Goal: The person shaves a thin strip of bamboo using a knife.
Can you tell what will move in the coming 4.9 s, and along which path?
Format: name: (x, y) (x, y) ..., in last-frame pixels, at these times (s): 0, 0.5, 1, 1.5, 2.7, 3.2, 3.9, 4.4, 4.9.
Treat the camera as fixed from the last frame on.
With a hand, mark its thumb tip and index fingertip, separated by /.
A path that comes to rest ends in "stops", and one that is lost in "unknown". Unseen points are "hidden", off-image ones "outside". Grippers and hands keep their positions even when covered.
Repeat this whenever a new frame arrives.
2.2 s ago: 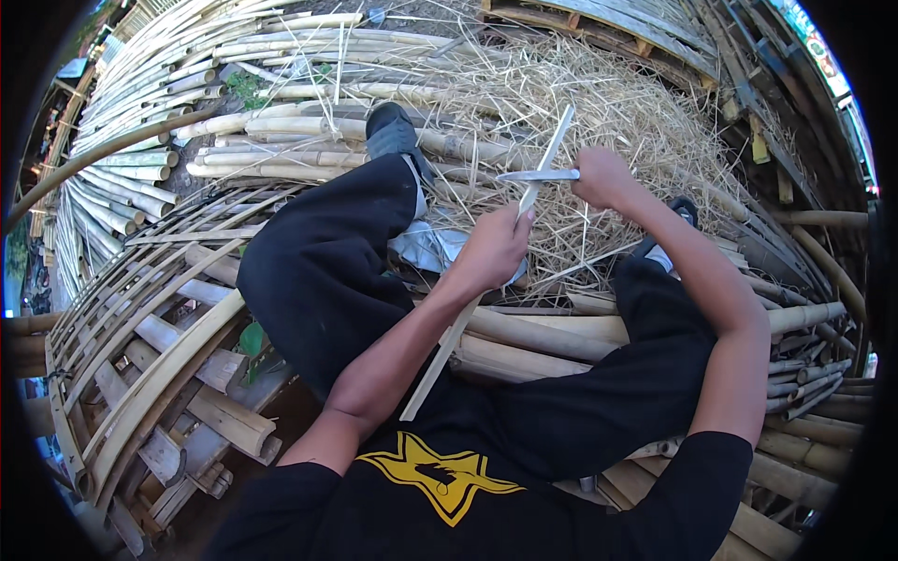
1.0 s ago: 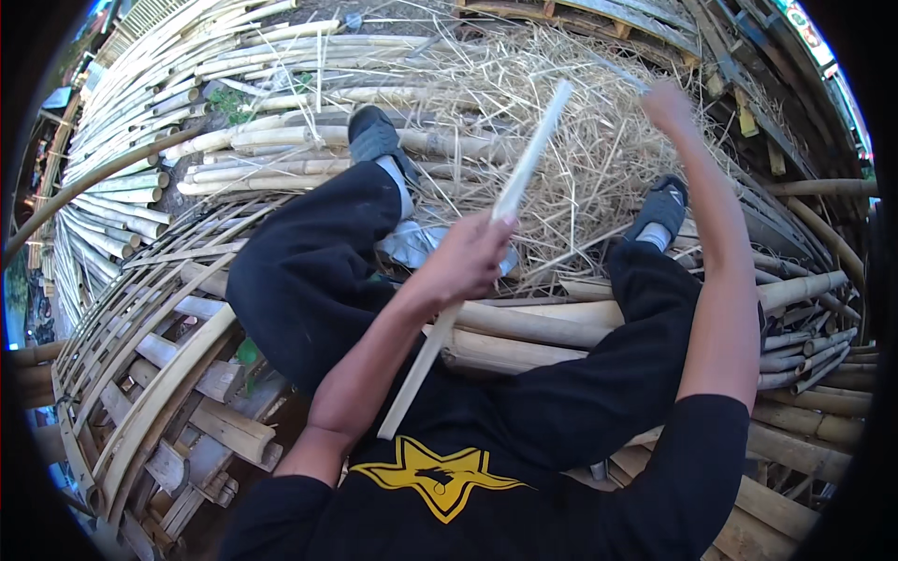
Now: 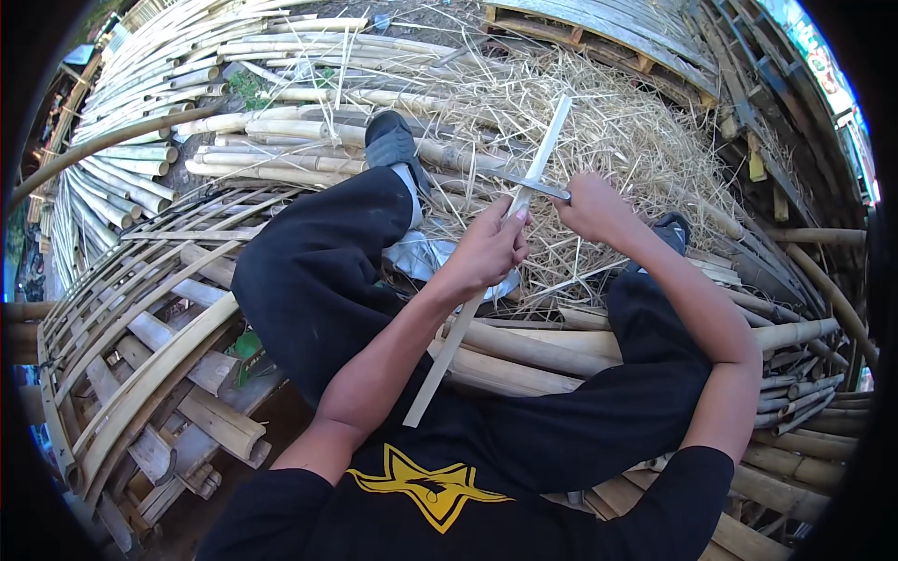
thin bamboo strip: (501, 245) (506, 255) (493, 247) (507, 248) (504, 280) (509, 270) (501, 302) (500, 267) (497, 281)
knife with dark handle: (547, 191) (585, 158) (741, 116) (609, 129) (571, 162) (658, 134) (586, 169) (603, 173) (571, 186)
left hand: (528, 212)/(532, 223) (533, 217)/(536, 231) (517, 220)/(518, 234) (536, 209)/(542, 212) (544, 219)/(541, 230) (543, 217)/(544, 241) (556, 248)/(543, 271) (535, 208)/(532, 235) (540, 219)/(529, 244)
right hand: (558, 199)/(581, 206) (604, 166)/(612, 162) (723, 126)/(729, 133) (600, 145)/(628, 167) (585, 171)/(597, 169) (658, 152)/(670, 162) (605, 187)/(613, 187) (602, 184)/(621, 200) (586, 192)/(598, 190)

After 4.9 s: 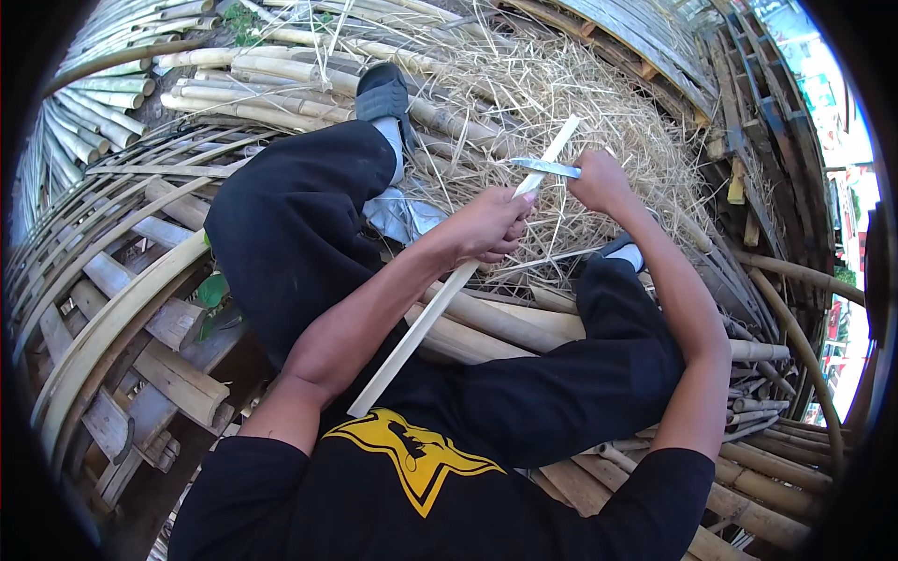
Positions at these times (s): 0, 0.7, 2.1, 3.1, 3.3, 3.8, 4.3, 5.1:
thin bamboo strip: (481, 250) (489, 226) (472, 226) (525, 190) (533, 183) (546, 170) (534, 166) (523, 188)
knife with dark handle: (560, 170) (704, 134) (652, 146) (628, 85) (651, 95) (658, 106) (607, 122) (584, 140)
left hand: (533, 194)/(519, 217) (535, 177)/(518, 206) (521, 172)/(511, 198) (555, 190)/(564, 206) (556, 199)/(547, 212) (543, 177)/(550, 197) (546, 172)/(545, 194) (544, 184)/(523, 205)
right hand: (574, 178)/(585, 179) (699, 153)/(705, 158) (655, 161)/(666, 173) (592, 76)/(601, 110) (620, 71)/(631, 106) (639, 97)/(626, 126) (603, 138)/(623, 159) (604, 154)/(615, 152)

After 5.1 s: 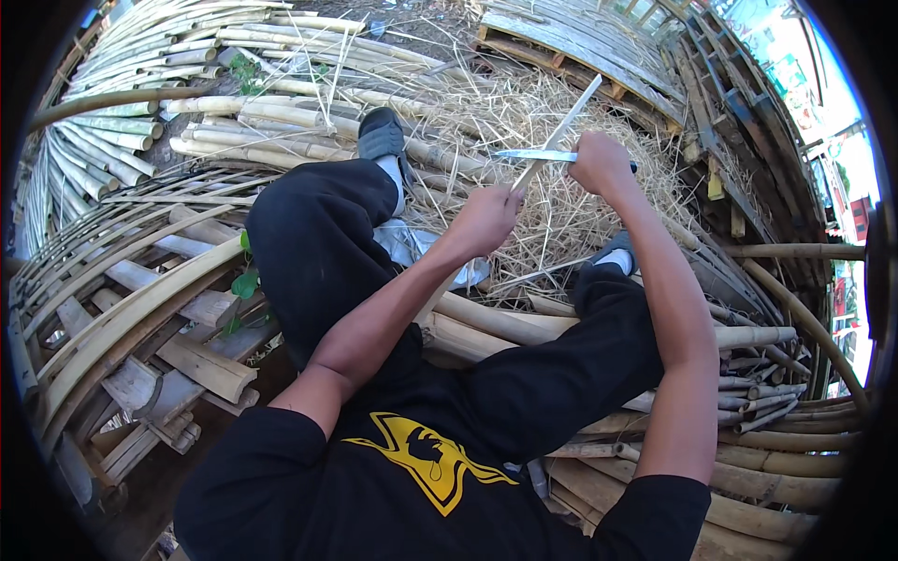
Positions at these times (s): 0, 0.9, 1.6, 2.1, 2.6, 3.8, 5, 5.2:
thin bamboo strip: (508, 199) (527, 181) (508, 179) (515, 186) (510, 212) (519, 199) (479, 184) (502, 183)
knife with dark handle: (557, 156) (581, 155) (691, 122) (563, 159) (647, 136) (706, 170) (718, 130) (643, 138)
left hand: (524, 193)/(510, 215) (524, 180)/(521, 213) (514, 173)/(504, 206) (523, 188)/(508, 217) (514, 213)/(500, 228) (517, 206)/(506, 216) (489, 195)/(475, 222) (506, 195)/(495, 223)
right hand: (575, 165)/(585, 162) (581, 164)/(599, 175) (678, 141)/(684, 148) (573, 171)/(585, 178) (650, 156)/(658, 161) (693, 185)/(698, 194) (692, 133)/(703, 143) (627, 142)/(643, 162)

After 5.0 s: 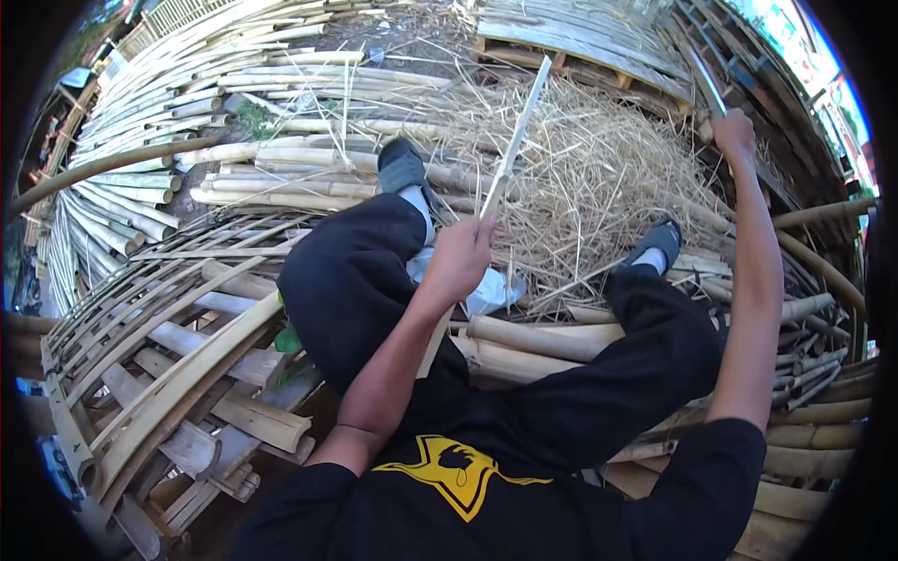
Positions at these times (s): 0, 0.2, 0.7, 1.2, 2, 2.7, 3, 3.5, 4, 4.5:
thin bamboo strip: (491, 208) (513, 206) (519, 205) (518, 224) (514, 235) (548, 189) (550, 150) (495, 223) (431, 212) (486, 237)
knife with dark handle: (717, 101) (645, 126) (592, 163) (655, 167) (597, 179) (570, 159) (561, 159) (518, 224) (534, 211) (516, 232)
left hand: (503, 218)/(494, 246) (519, 216)/(513, 246) (518, 207)/(523, 242) (516, 203)/(525, 239) (534, 236)/(544, 227) (533, 219)/(535, 226) (476, 186)/(488, 187) (488, 205)/(462, 199) (440, 221)/(436, 230) (496, 248)/(497, 253)
right hand: (692, 110)/(704, 117) (630, 133)/(649, 151) (597, 187)/(619, 190) (641, 169)/(645, 187) (575, 184)/(593, 199) (547, 164)/(559, 180) (543, 172)/(560, 170) (538, 214)/(535, 206) (568, 204)/(552, 181) (527, 248)/(550, 245)

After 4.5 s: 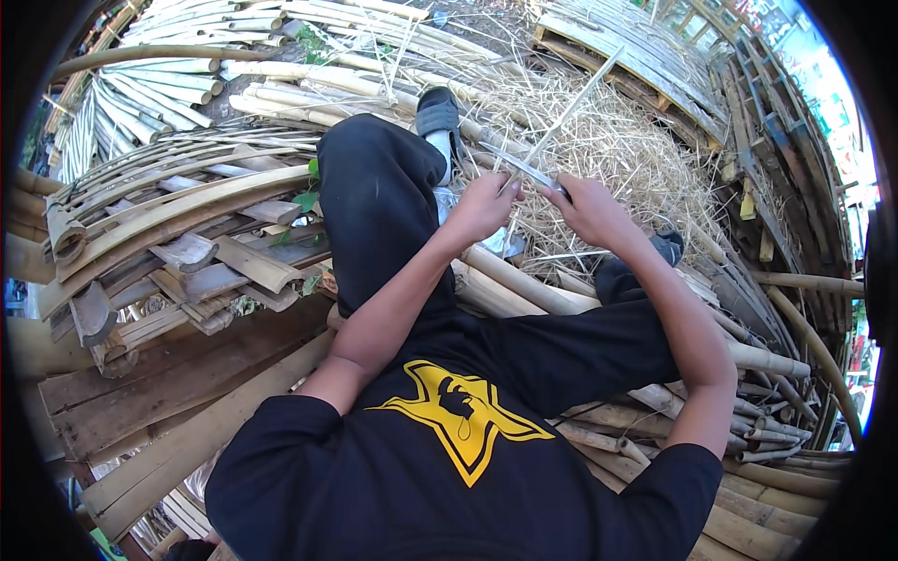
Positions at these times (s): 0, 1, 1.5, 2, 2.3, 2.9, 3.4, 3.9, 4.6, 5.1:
thin bamboo strip: (514, 175) (516, 197) (506, 192) (523, 181) (530, 155) (527, 125) (518, 144) (517, 143) (507, 138) (510, 152)
knife with dark handle: (540, 177) (564, 156) (550, 163) (548, 185) (539, 168) (518, 177) (518, 178) (522, 178) (601, 147) (512, 187)
left hand: (519, 185)/(519, 193) (516, 197)/(509, 209) (506, 196)/(501, 211) (481, 197)/(478, 198) (501, 133)/(502, 132) (547, 96)/(546, 87) (551, 108)/(539, 96) (550, 92)/(546, 84) (537, 81)/(525, 79) (540, 93)/(542, 114)
right hand: (546, 191)/(566, 199) (572, 162)/(593, 163) (555, 176)/(575, 192) (544, 191)/(560, 188) (529, 168)/(537, 181) (508, 184)/(505, 188) (512, 194)/(507, 206) (515, 191)/(516, 202) (552, 173)/(542, 176) (505, 200)/(504, 214)

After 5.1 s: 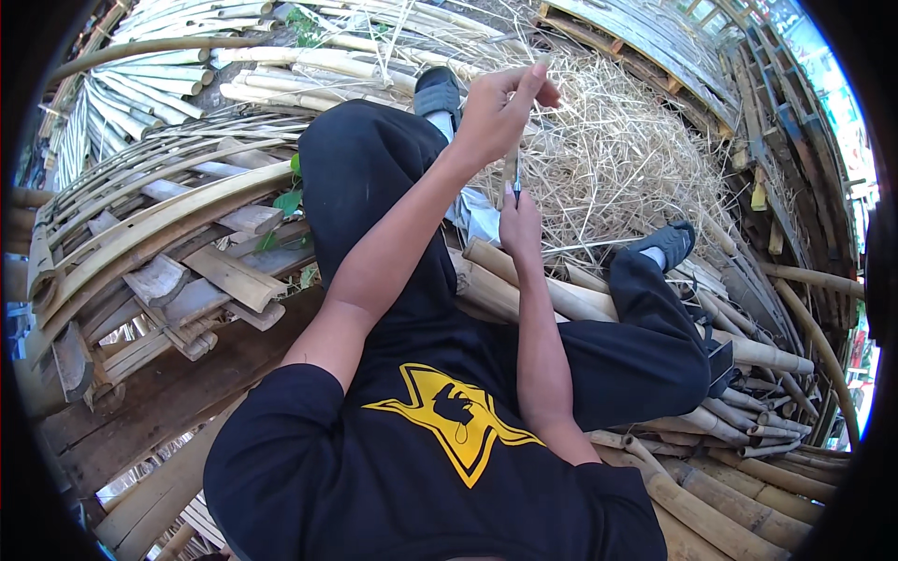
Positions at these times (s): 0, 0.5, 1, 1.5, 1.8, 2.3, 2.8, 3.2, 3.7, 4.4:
thin bamboo strip: (515, 140) (513, 145) (507, 160) (517, 151) (509, 143) (508, 134) (508, 139) (506, 124) (515, 133) (515, 123)
knife with dark handle: (516, 174) (603, 150) (516, 184) (539, 162) (515, 175) (510, 183) (508, 181) (506, 180) (519, 169) (531, 153)
left hand: (549, 74)/(551, 97) (542, 70)/(553, 79) (551, 81)/(555, 104) (549, 87)/(555, 89) (533, 74)/(529, 57) (541, 83)/(557, 70) (547, 94)/(570, 81) (521, 65)/(532, 71) (528, 79)/(517, 79) (522, 51)/(512, 56)
right hand: (509, 189)/(508, 203) (554, 176)/(542, 183) (513, 191)/(508, 209) (537, 182)/(528, 196) (516, 189)/(513, 209) (509, 191)/(509, 213) (507, 191)/(506, 213) (506, 191)/(505, 213) (516, 181)/(511, 201) (531, 168)/(520, 193)

